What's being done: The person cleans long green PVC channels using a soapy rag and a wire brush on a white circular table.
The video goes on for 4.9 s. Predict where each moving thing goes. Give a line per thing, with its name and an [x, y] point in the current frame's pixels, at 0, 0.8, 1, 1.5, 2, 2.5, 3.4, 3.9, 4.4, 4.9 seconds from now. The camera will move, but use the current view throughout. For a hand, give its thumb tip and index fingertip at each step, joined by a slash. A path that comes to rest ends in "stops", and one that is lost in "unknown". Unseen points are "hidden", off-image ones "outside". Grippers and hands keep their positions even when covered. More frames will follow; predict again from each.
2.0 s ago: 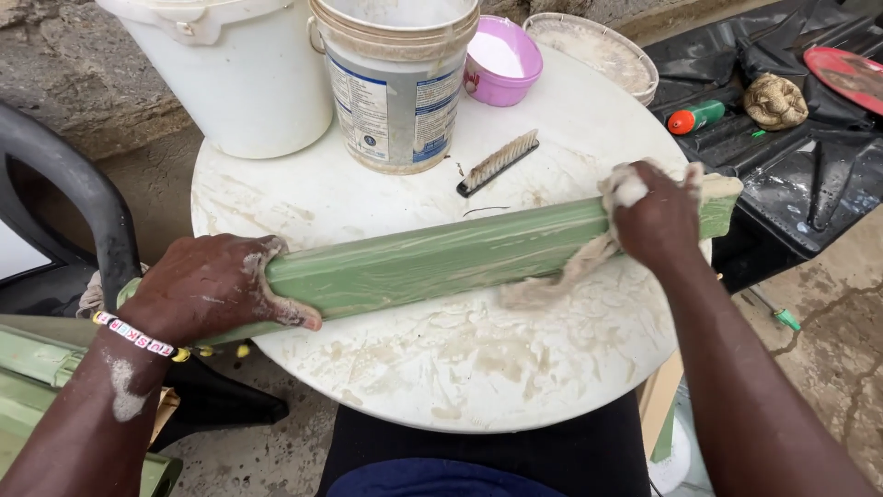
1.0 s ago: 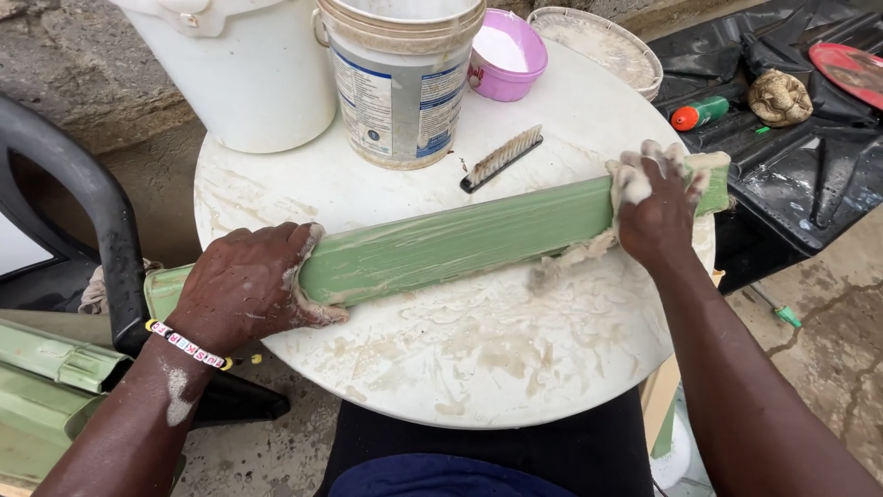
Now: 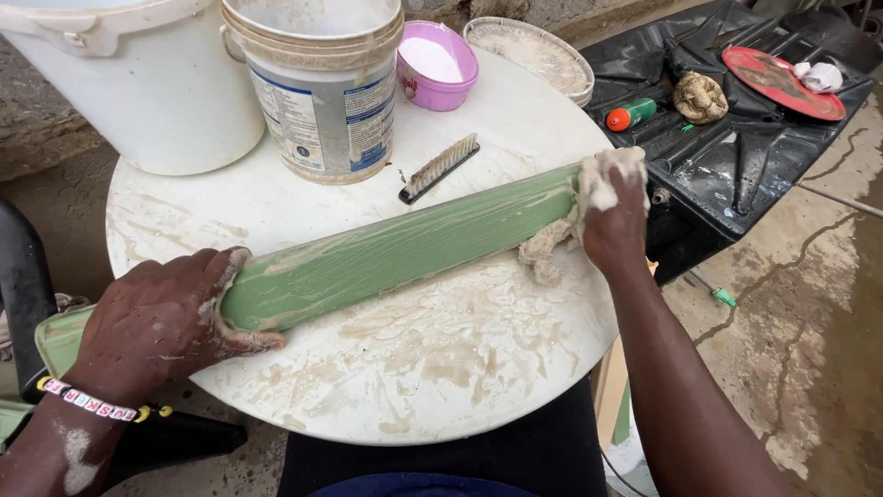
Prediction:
long green PVC channel: [366, 262] [315, 256] [310, 260] [296, 262] [316, 272] [299, 274] [293, 253] [314, 253] stops
soapy beige rag: [577, 218] [581, 192] [541, 195] [560, 182] [499, 252] [518, 340] stops
black-handled scrub brush: [440, 170] [440, 170] [440, 170] [440, 170] [440, 170] [438, 180] [685, 169] [672, 235] [624, 189] [633, 197]
left hand: [277, 346]/[235, 277] [215, 332]/[228, 236] [346, 301]/[311, 213] [388, 282]/[360, 208] [380, 308]/[366, 225] [369, 280]/[359, 233] [370, 240]/[363, 231] [491, 245]/[469, 195] [501, 251]/[472, 205] [497, 255]/[476, 205]
right hand: [598, 190]/[611, 166] [577, 194]/[582, 168] [532, 236]/[539, 189] [554, 198]/[563, 166] [487, 210]/[479, 190] [462, 185]/[439, 155] [710, 134]/[699, 126] [691, 205]/[667, 203] [627, 213]/[621, 183] [646, 238]/[626, 194]

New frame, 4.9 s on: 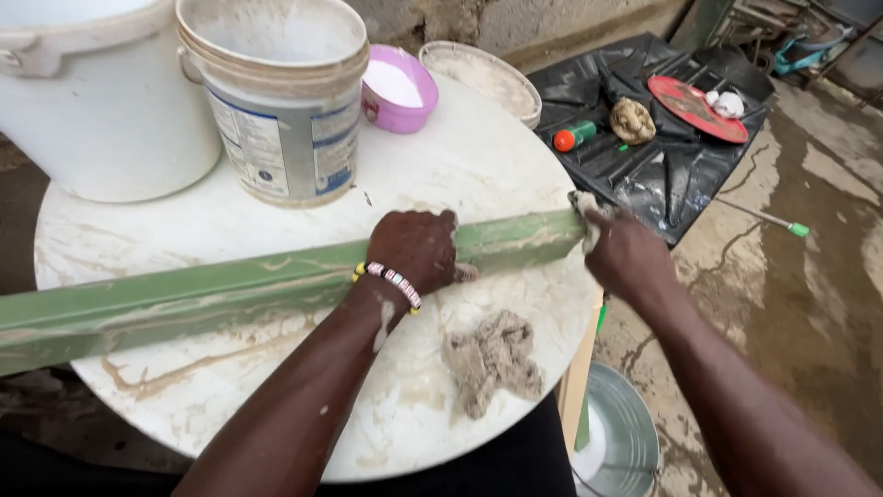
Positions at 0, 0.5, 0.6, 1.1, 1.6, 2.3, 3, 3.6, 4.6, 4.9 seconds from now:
black-handled scrub brush: [588, 221] [548, 210] [535, 195] [523, 187] [560, 224] [564, 225] [541, 242] [546, 195] [562, 255] [555, 250]
left hand: [468, 278]/[446, 230] [452, 257]/[443, 232] [459, 268]/[438, 231] [458, 272]/[434, 236] [456, 275]/[436, 238] [457, 275]/[438, 236] [467, 272]/[434, 226] [463, 275]/[431, 227] [480, 266]/[439, 235] [462, 305]/[443, 236]
right hand: [602, 258]/[582, 218] [568, 248]/[553, 207] [552, 224]/[539, 187] [533, 209]/[521, 177] [571, 245]/[567, 219] [572, 265]/[563, 223] [541, 293]/[547, 238] [541, 231]/[551, 191] [564, 297]/[569, 256] [560, 290]/[557, 246]

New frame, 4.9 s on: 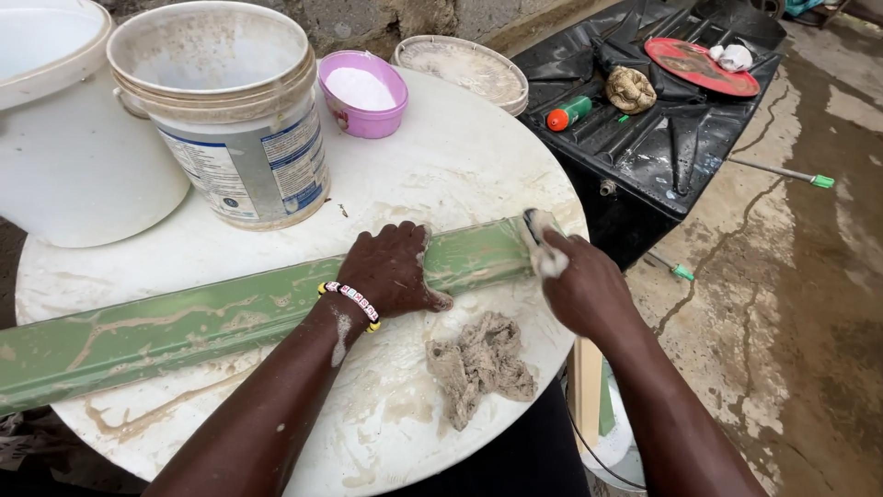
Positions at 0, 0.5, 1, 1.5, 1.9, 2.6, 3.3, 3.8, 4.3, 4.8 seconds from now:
long green PVC channel: [248, 309] [270, 307] [267, 306] [280, 318] [284, 311] [290, 294] [276, 294] [265, 295] [281, 297] [283, 310]
black-handled scrub brush: [539, 239] [562, 291] [527, 233] [546, 215] [590, 295] [598, 296] [548, 255] [538, 193] [516, 234] [591, 207]
left hand: [448, 307]/[425, 238] [452, 307]/[428, 249] [457, 305]/[432, 238] [470, 291]/[435, 246] [474, 286]/[443, 236] [464, 243]/[447, 221] [467, 268]/[453, 215] [462, 272]/[457, 211] [463, 274]/[458, 223] [458, 280]/[457, 254]
right hand: [552, 279]/[545, 233] [566, 322]/[566, 288] [541, 289]/[530, 248] [554, 247]/[555, 201] [591, 321]/[600, 289] [606, 328]/[611, 290] [548, 278]/[558, 244] [547, 227]/[545, 186] [579, 211]/[579, 177] [599, 245]/[583, 202]

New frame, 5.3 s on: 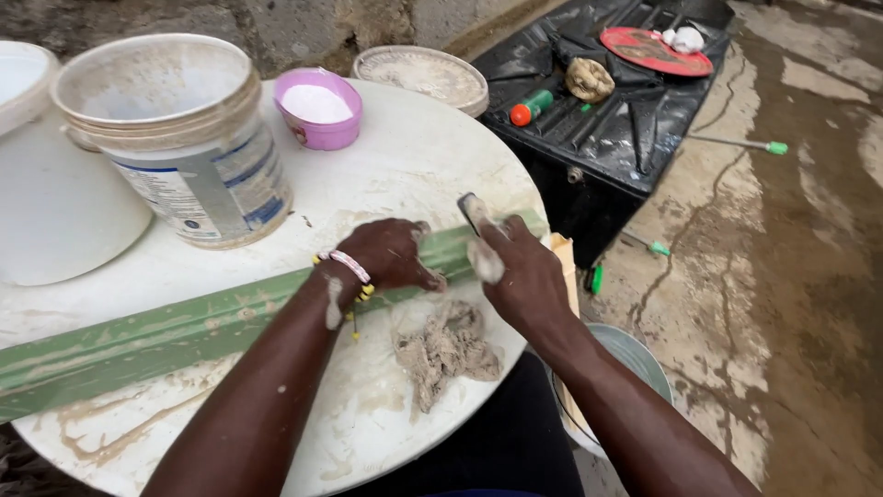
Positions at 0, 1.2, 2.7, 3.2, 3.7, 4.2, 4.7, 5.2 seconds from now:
long green PVC channel: [255, 313] [247, 318] [327, 278] [326, 274] [335, 265] [360, 257] [337, 261] [333, 285]
black-handled scrub brush: [477, 228] [504, 187] [410, 207] [189, 314] [72, 404] [56, 449] [116, 450] [139, 417]
left hand: [438, 287]/[421, 237] [157, 411]/[103, 354] [77, 434]/[10, 380] [19, 387]/[95, 369] [3, 372]/[59, 359] [98, 380]/[129, 363] [51, 371]/[89, 358] [139, 426]/[99, 362]
right hand: [484, 262]/[478, 225] [506, 192]/[508, 174] [422, 233]/[408, 193] [220, 351]/[190, 291] [120, 467]/[80, 383] outside/[57, 446] outside/[114, 440] [175, 465]/[157, 402]

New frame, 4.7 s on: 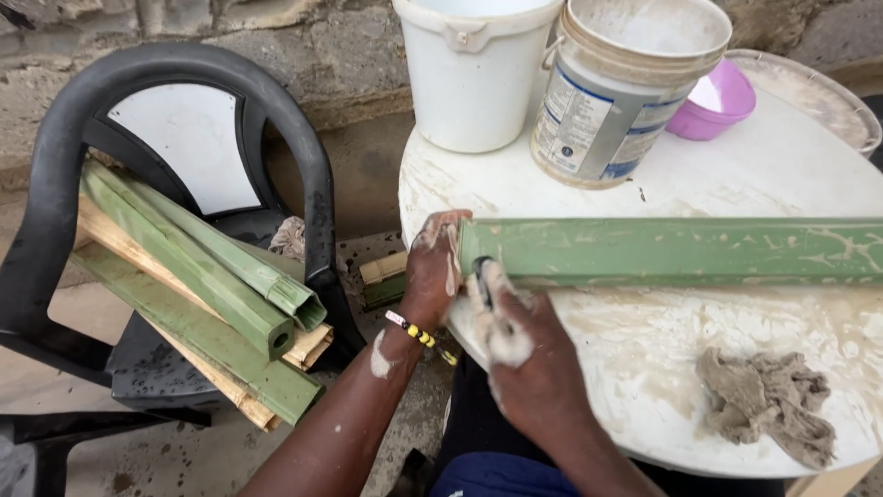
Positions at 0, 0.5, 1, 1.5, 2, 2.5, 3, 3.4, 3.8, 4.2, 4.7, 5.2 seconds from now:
long green PVC channel: [717, 253] [729, 274] [721, 275] [741, 280] [755, 313] [734, 304] [760, 303] [782, 305] [782, 297] [759, 297] [752, 301] [791, 297]
black-handled scrub brush: [486, 297] [508, 284] [509, 272] [503, 252] [545, 275] [504, 263] [487, 263] [504, 299] [636, 282] [603, 271] [603, 286] [770, 276]
left hand: [455, 217]/[468, 222] [495, 289]/[493, 230] [502, 291]/[491, 244] [510, 307]/[501, 252] [513, 324]/[493, 225] [509, 328]/[493, 250] [509, 320]/[486, 237] [502, 312]/[499, 238] [506, 315]/[500, 232] [510, 309]/[489, 226] [515, 306]/[499, 240] [521, 315]/[506, 259]
right hand: [497, 358]/[491, 290] [511, 334]/[525, 282] [505, 324]/[521, 262] [498, 298]/[506, 239] [543, 267]/[552, 225] [512, 299]/[515, 247] [485, 312]/[471, 270] [497, 319]/[519, 247] [615, 292]/[655, 234] [585, 317]/[609, 263] [586, 306]/[607, 250] [754, 270]/[768, 283]

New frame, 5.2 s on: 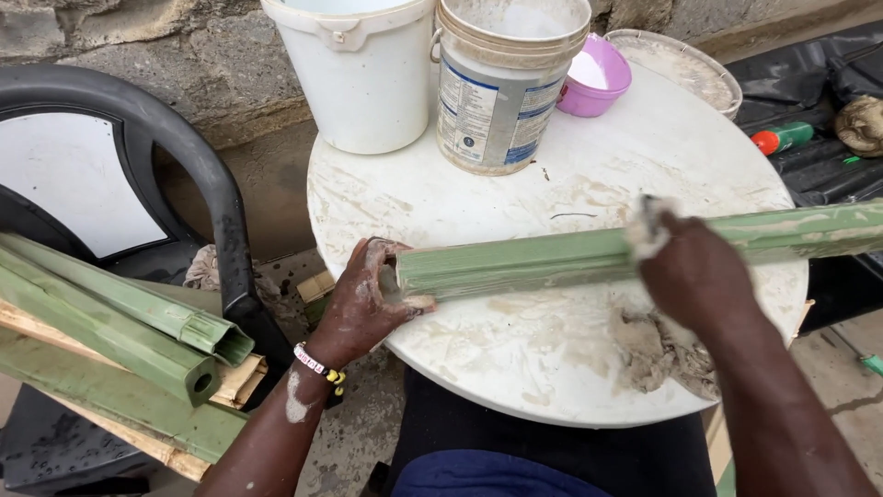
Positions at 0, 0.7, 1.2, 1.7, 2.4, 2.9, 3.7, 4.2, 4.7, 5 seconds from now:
long green PVC channel: [662, 248] [600, 254] [640, 256] [607, 272] [577, 276] [570, 272] [582, 270] [566, 276] [572, 278] [592, 270]
black-handled scrub brush: [648, 232] [810, 223] [546, 230] [469, 222] [336, 266] [328, 259] [343, 235] [330, 262] [316, 325] [299, 282]
left hand: [435, 306]/[412, 253] [375, 281]/[360, 230] [376, 295]/[380, 240] [454, 307]/[441, 237] [331, 233]/[328, 198] [321, 236]/[313, 193] [342, 203]/[332, 172] [340, 227]/[330, 196] [317, 297]/[318, 268] [299, 246]/[263, 186]
right hand: [633, 228]/[650, 238] [813, 239]/[816, 211] [541, 193]/[551, 167] [449, 223]/[466, 226] [435, 316]/[462, 240] [430, 313]/[456, 238] [430, 312]/[453, 234] [429, 316]/[450, 237] [421, 352]/[439, 261] [412, 336]/[429, 248]

